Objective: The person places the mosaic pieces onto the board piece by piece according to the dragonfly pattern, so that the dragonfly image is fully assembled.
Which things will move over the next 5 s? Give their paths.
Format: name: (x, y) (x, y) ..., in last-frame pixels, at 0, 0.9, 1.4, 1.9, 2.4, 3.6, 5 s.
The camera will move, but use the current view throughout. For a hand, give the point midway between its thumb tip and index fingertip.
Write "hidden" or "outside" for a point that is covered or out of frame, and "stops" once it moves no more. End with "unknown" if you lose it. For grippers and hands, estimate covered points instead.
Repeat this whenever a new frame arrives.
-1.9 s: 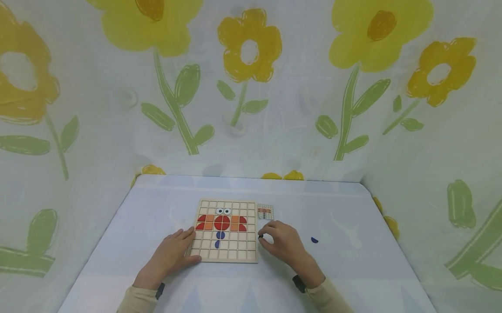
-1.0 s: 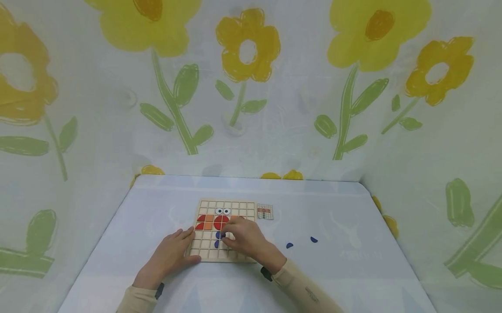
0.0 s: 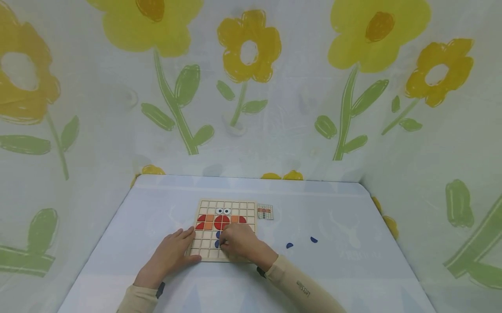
right hand: (216, 247) (221, 240) (254, 223) (279, 230) (289, 243) (281, 250) (281, 249)

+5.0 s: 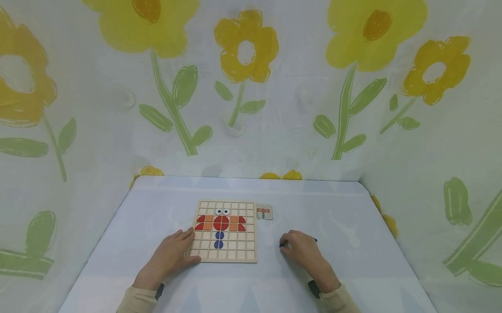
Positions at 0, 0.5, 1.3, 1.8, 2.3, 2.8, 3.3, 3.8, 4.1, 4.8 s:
blue semicircle mosaic piece: (282, 245) (259, 239) (217, 246) (214, 252) stops
right hand: (280, 249) (256, 242) (213, 249) (210, 256) (210, 258) (209, 258) (210, 259) (233, 250) (259, 238) (304, 233)

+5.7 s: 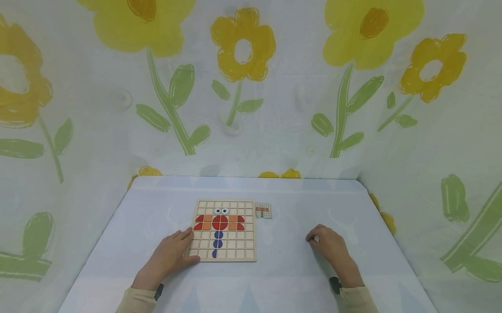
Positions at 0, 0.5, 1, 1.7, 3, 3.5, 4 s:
blue semicircle mosaic piece: (315, 238) (313, 237) (309, 237) (301, 234) (234, 242) (220, 251) hidden
right hand: (309, 244) (311, 241) (308, 241) (298, 238) (230, 244) (216, 254) unknown

